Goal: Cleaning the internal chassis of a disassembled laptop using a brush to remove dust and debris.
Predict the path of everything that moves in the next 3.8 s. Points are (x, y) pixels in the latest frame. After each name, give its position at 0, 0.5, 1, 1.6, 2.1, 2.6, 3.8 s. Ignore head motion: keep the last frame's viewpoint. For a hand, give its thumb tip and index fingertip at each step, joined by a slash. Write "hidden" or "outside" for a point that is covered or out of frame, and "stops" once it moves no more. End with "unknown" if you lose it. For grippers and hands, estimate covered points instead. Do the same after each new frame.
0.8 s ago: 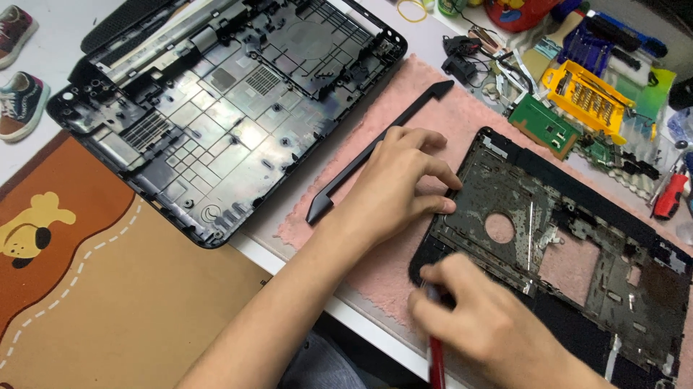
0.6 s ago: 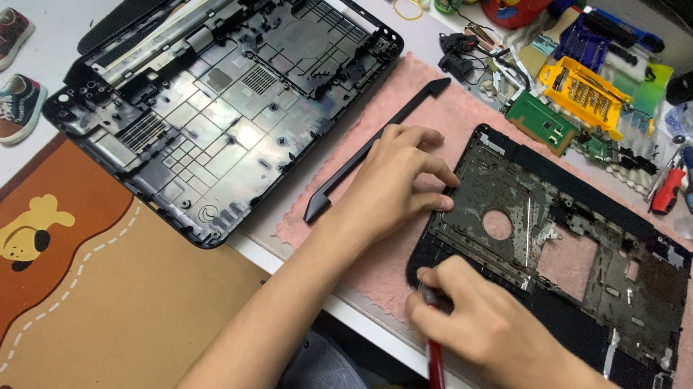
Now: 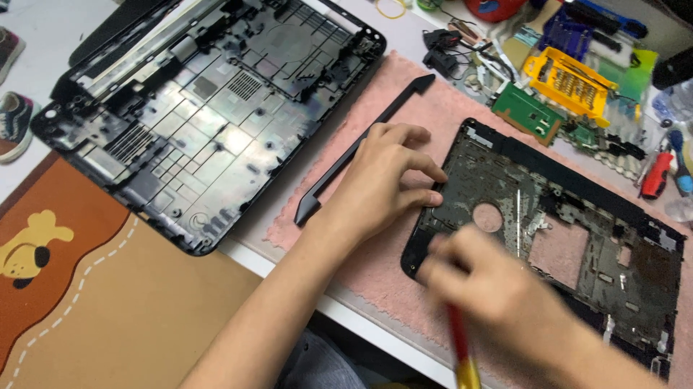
brush with red and gold handle: (458, 326) (612, 236) (523, 297) (493, 315) (469, 310) (431, 300) (548, 344)
left hand: (445, 203)/(446, 182) (452, 220)/(447, 187) (447, 216)/(450, 171) (445, 198)/(449, 171) stops
right hand: (436, 292)/(435, 282) (507, 240)/(521, 225) (456, 256)/(432, 246) (455, 274)/(445, 243) (462, 279)/(457, 278) (437, 270)/(431, 257) (493, 296)/(473, 267)

